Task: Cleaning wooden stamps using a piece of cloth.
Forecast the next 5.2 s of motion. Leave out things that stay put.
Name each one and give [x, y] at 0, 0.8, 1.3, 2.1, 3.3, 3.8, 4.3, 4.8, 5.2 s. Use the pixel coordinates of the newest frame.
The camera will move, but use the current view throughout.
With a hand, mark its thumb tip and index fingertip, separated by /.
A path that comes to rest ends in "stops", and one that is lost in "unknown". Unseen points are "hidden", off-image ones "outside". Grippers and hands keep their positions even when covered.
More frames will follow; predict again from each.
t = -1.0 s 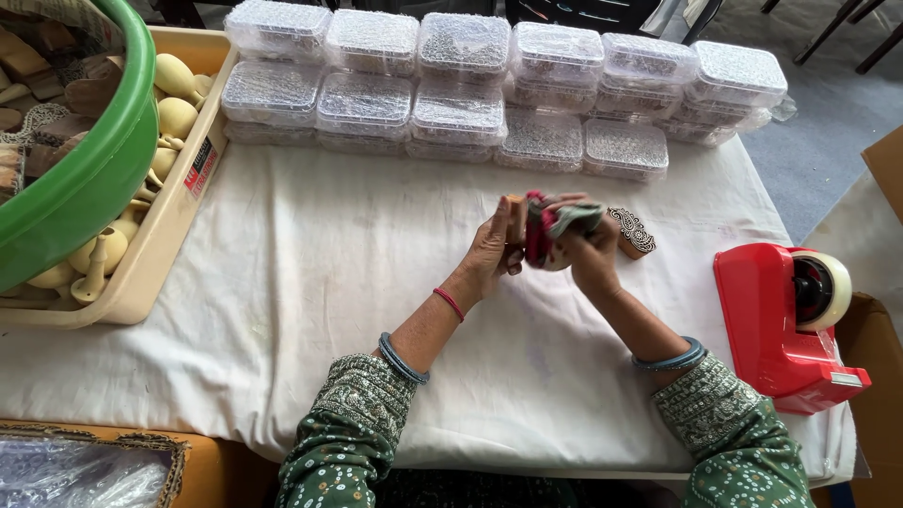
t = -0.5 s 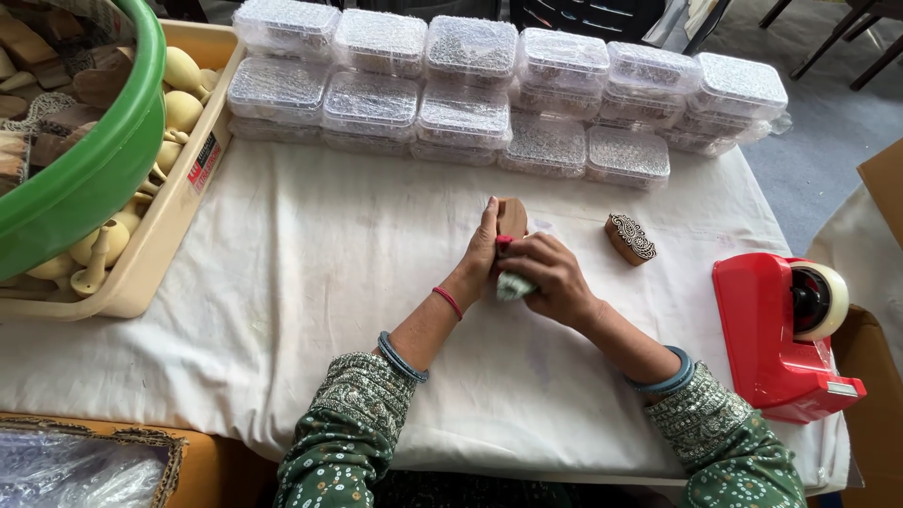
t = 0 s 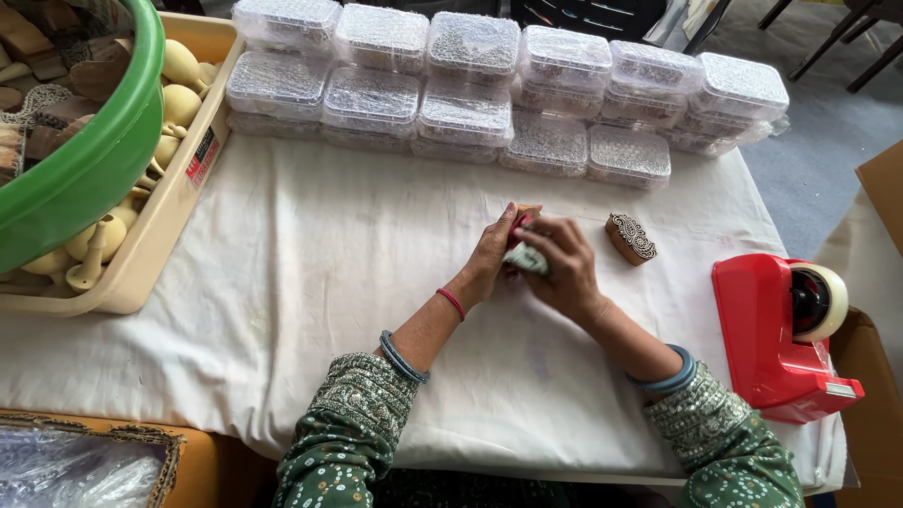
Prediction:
round carved wooden stamp: [523, 216] [517, 220] [518, 227] [520, 214] [516, 208] [525, 213] [524, 222] [586, 227] [598, 233]
red and green patterned cloth: [526, 253] [527, 256] [539, 253] [558, 236] [543, 246] [513, 268] [533, 296] stops
left hand: [509, 202]/[541, 212] [508, 212]/[530, 243] [506, 211]/[524, 223] [514, 215]/[516, 196] [515, 215]/[500, 187] [512, 210]/[510, 193] [515, 209]/[511, 188] [546, 234]/[537, 211] [568, 266]/[559, 241]
right hand: [526, 259]/[521, 229] [529, 253]/[521, 223] [534, 233]/[532, 230] [551, 220]/[554, 219] [537, 231]/[541, 230] [506, 276]/[505, 249] [526, 266]/[531, 222] [580, 252]/[586, 205] [595, 259]/[608, 225]

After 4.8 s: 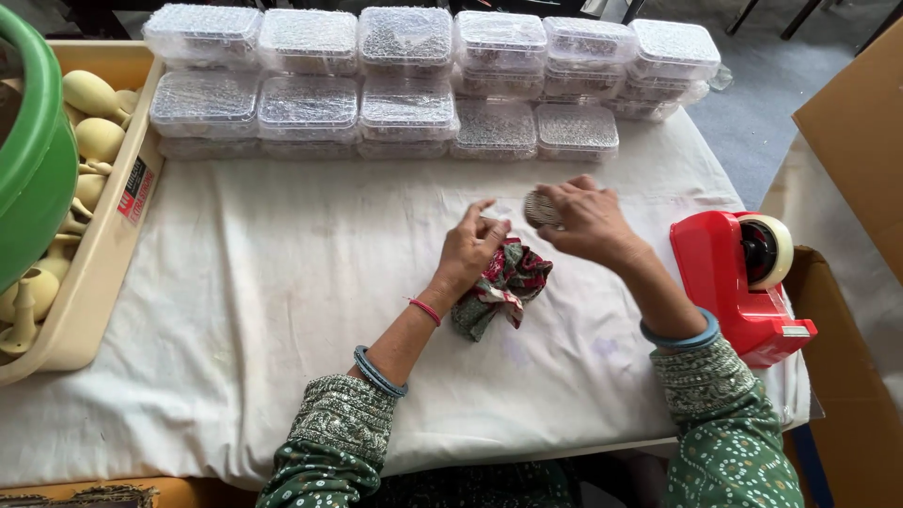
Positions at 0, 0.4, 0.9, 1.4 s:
round carved wooden stamp: [542, 210] [554, 214] [561, 225] [562, 223]
left hand: [504, 223]/[492, 200] [529, 251]/[518, 228] [526, 252]/[519, 234] [493, 210]/[491, 195]
right hand: [539, 236]/[539, 187] [556, 240]/[564, 205] [552, 237]/[557, 206] [489, 309]/[489, 244]

